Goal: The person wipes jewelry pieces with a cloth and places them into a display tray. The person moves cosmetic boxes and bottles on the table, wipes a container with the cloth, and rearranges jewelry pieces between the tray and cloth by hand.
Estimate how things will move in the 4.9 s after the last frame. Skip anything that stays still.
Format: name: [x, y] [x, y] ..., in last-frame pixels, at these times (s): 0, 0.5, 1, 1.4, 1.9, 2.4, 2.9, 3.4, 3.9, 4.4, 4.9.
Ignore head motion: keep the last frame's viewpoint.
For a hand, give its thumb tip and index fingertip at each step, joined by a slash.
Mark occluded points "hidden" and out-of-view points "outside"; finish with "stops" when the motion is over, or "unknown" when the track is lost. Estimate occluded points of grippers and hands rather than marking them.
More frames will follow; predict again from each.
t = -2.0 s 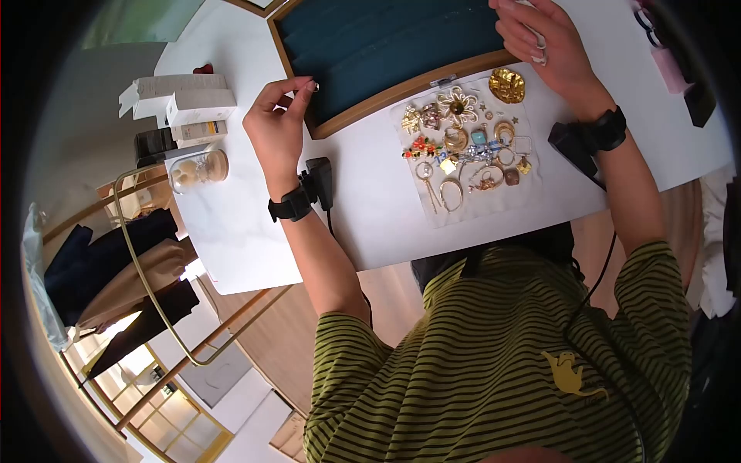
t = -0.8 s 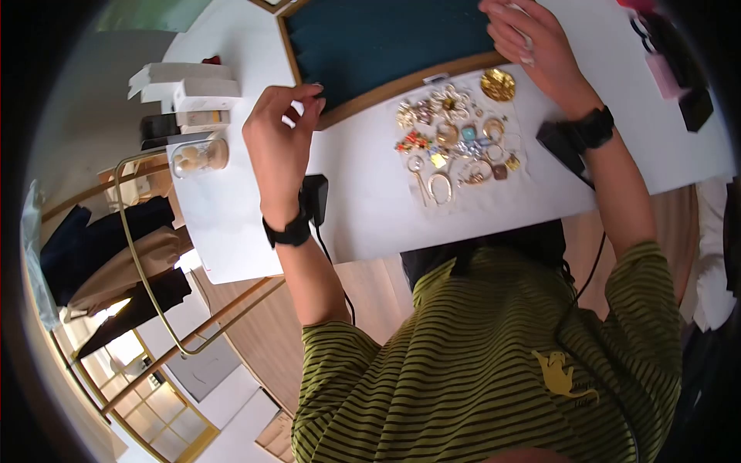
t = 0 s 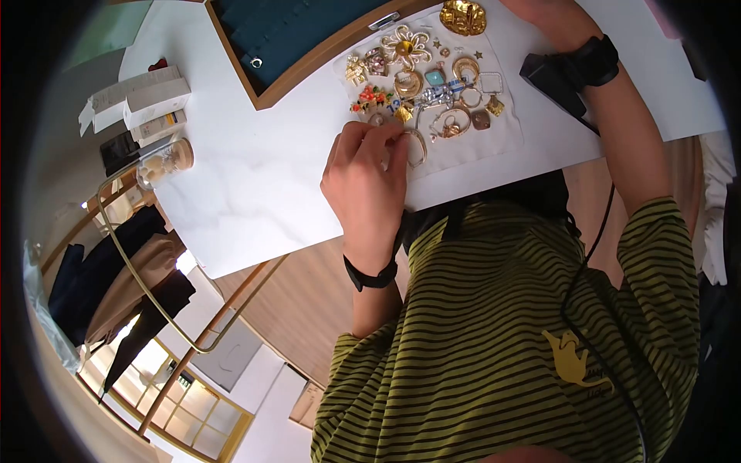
thin gold oval hoop: [413, 148] [263, 64] [279, 43] stops
silver branch-shaped jewelry piece: [441, 94] [441, 94] [441, 94] [441, 94] [441, 94] [444, 99] [453, 87] [386, 26] [397, 28] [400, 16] outside
small white polishing cloth: outside outside outside outside outside outside outside [418, 6] outside outside outside
left hand: [400, 144]/[394, 133] [244, 59]/[237, 60] [262, 36]/[258, 35] [264, 35]/[258, 30] [344, 63]/[367, 63] [438, 119]/[436, 102] [429, 105]/[428, 92] [375, 37]/[384, 25] [385, 48]/[384, 28] [367, 48]/[386, 57] [316, 32]/[350, 80]

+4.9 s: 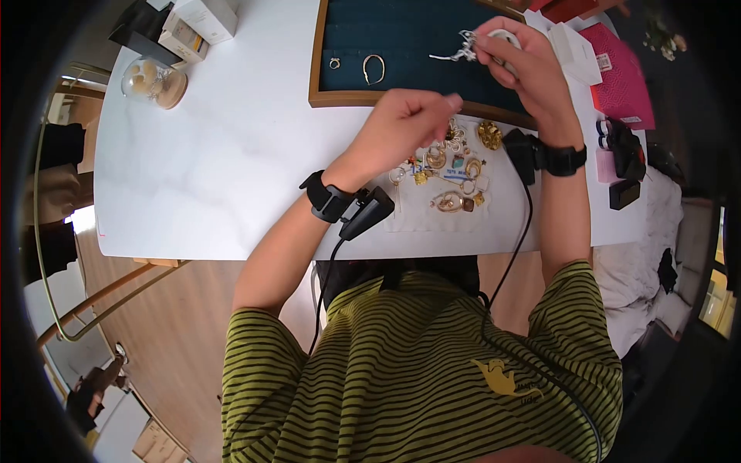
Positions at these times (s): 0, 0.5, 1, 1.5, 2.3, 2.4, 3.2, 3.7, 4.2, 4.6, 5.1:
silver branch-shaped jewelry piece: [462, 49] [406, 64] [405, 73] stops
chunky gold hoop earring: hidden hidden hidden hidden [447, 156] [449, 144] [460, 117] [457, 99] [444, 93] [448, 86] [447, 84]
small white polishing cloth: [504, 43] [427, 40] [428, 39] [540, 109] [528, 113] [526, 117] [492, 113] [490, 91] [475, 83] [477, 74] [471, 81]
left hand: [459, 99]/[444, 139] [470, 134]/[448, 156] [477, 139]/[448, 161] [456, 148]/[445, 146] [442, 166]/[443, 154] [447, 154]/[445, 146] [459, 125]/[461, 124] [457, 116]/[466, 115] [445, 110]/[458, 110] [435, 96]/[460, 99] [436, 94]/[453, 97]
right hand: [482, 37]/[476, 36] [412, 52]/[409, 52] [410, 54]/[409, 53] [536, 80]/[527, 95] [526, 87]/[513, 103] [521, 97]/[511, 111] [468, 124]/[463, 114] [465, 98]/[461, 92] [455, 94]/[453, 86] [456, 84]/[444, 73] [450, 98]/[446, 75]

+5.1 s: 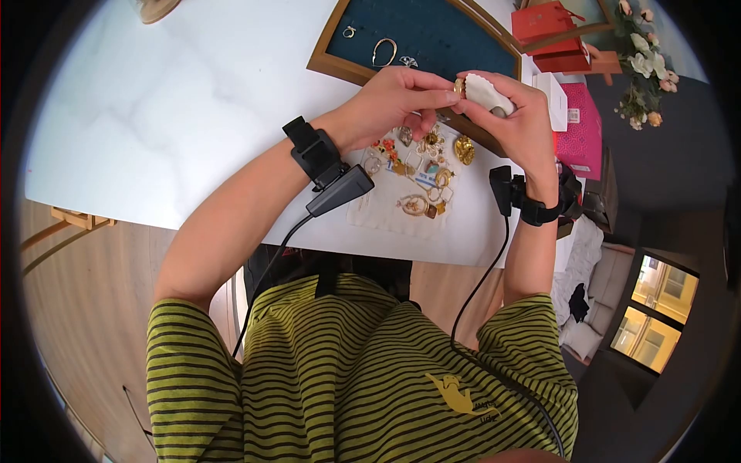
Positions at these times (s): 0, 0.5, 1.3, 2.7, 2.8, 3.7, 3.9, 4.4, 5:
chunky gold hoop earring: [460, 89] [438, 74] [438, 89] stops
gold square earring: [401, 168] [401, 168] [401, 168] [454, 146] [463, 139] [456, 121] [461, 124] [469, 120] [467, 99]
small white polishing cloth: [489, 95] [456, 76] [547, 95] [486, 152] [493, 148] [492, 136] [496, 136] [499, 136] [485, 95]
left hand: [455, 94]/[464, 104] [470, 146]/[421, 167] [467, 129]/[414, 151] [465, 134]/[465, 138] [464, 146]/[467, 143] [449, 128]/[451, 125] [457, 128]/[450, 127] [461, 138]/[462, 135] [465, 145]/[464, 143]
right hand: [462, 103]/[465, 80] [446, 82]/[443, 62] [558, 90]/[526, 114] [462, 160]/[458, 148] [469, 154]/[465, 144] [481, 141]/[478, 131] [486, 139]/[481, 130] [486, 134]/[481, 128] [475, 99]/[472, 93]

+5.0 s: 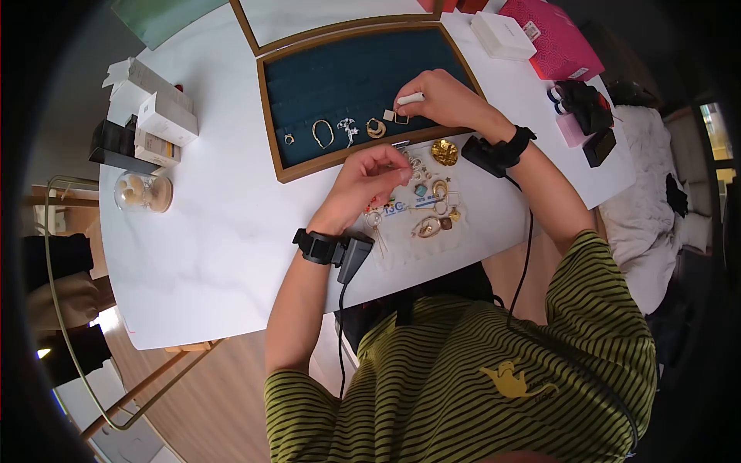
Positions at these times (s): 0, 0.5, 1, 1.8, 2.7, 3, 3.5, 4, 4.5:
thin gold oval hoop: [323, 134] [323, 134] [323, 134] [323, 134] [323, 134] [323, 134] [323, 134] [323, 134] [291, 150]
gold square earring: [396, 117] [396, 116] [397, 117] [377, 133] stops
red and orange floral jewelry piece: hidden hidden hidden [368, 209] [426, 103] [406, 114] stops
small white polishing cloth: [410, 98] [410, 96] [417, 93] [398, 199] [462, 98] [442, 103] [433, 108] [426, 112] [420, 107]
left hand: [405, 174]/[405, 171] [407, 175]/[406, 173] [406, 173]/[407, 172] [376, 148]/[385, 166] [375, 148]/[373, 172] [360, 162]/[356, 186] [366, 171]/[356, 194] [348, 195]/[344, 195] [286, 137]/[293, 131]
right hand: [403, 111]/[400, 105] [402, 110]/[406, 98] [407, 108]/[408, 93] [389, 211]/[384, 196] [442, 110]/[444, 97] [426, 117]/[426, 105] [417, 121]/[418, 107] [412, 124]/[416, 108] [404, 119]/[412, 104]

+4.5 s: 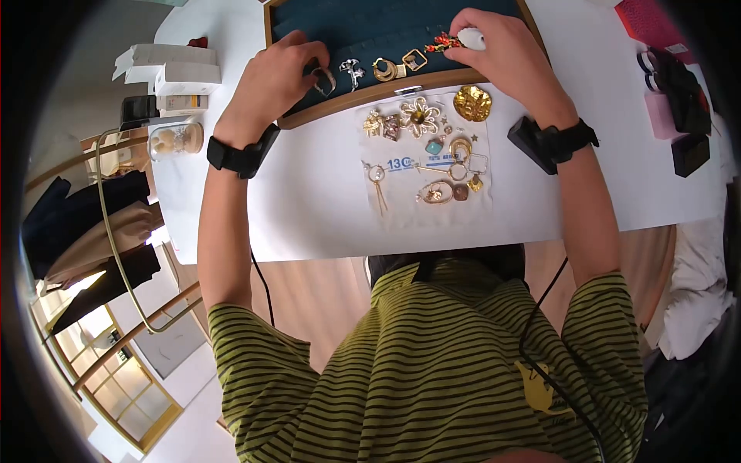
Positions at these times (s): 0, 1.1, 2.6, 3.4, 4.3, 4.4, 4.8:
thin gold oval hoop: [323, 81] [308, 78] hidden [318, 72] stops
silver branch-shaped jewelry piece: [352, 72] [352, 72] [343, 55] stops
gold square earring: [411, 63] [411, 63] [411, 63] [409, 66] [412, 44] [405, 42] [389, 34]
red and orange floral jewelry piece: [443, 43] [446, 41] [379, 42] stops
small white polishing cloth: [471, 38] [476, 39] [392, 32] [437, 40] [450, 19] [444, 16] outside
left hand: [316, 68]/[323, 62] [294, 76]/[285, 75] [333, 61]/[316, 59] [314, 104]/[309, 101] [299, 214]/[302, 217] stops
right hand: [450, 50]/[461, 33] [452, 51]/[463, 36] [388, 51]/[383, 28] [427, 59]/[428, 42] [431, 36]/[441, 21] [426, 32]/[435, 20] [418, 15]/[418, 13]

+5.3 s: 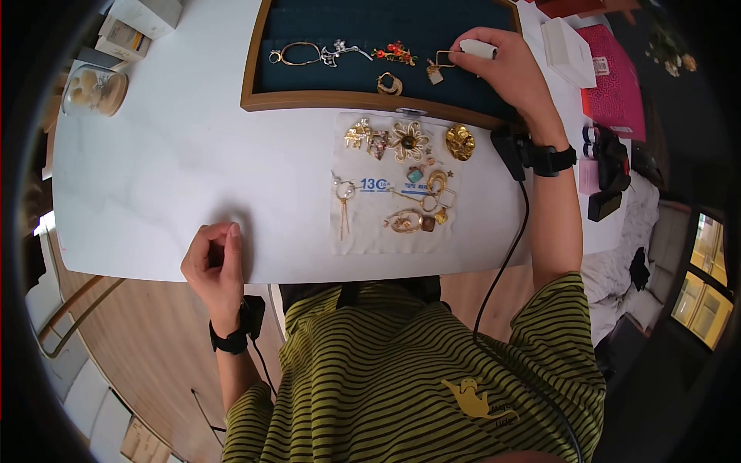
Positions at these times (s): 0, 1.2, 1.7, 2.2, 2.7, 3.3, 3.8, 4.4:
small white polishing cloth: [477, 49] [487, 61] [467, 58] [463, 58] [465, 53] [460, 48] [472, 61] [426, 79]
right hand: [453, 56]/[455, 51] [460, 68]/[470, 62] [444, 67]/[453, 52] [441, 61]/[450, 51] [443, 55]/[449, 46] [433, 54]/[437, 47] [449, 65]/[458, 52] [411, 85]/[402, 80]

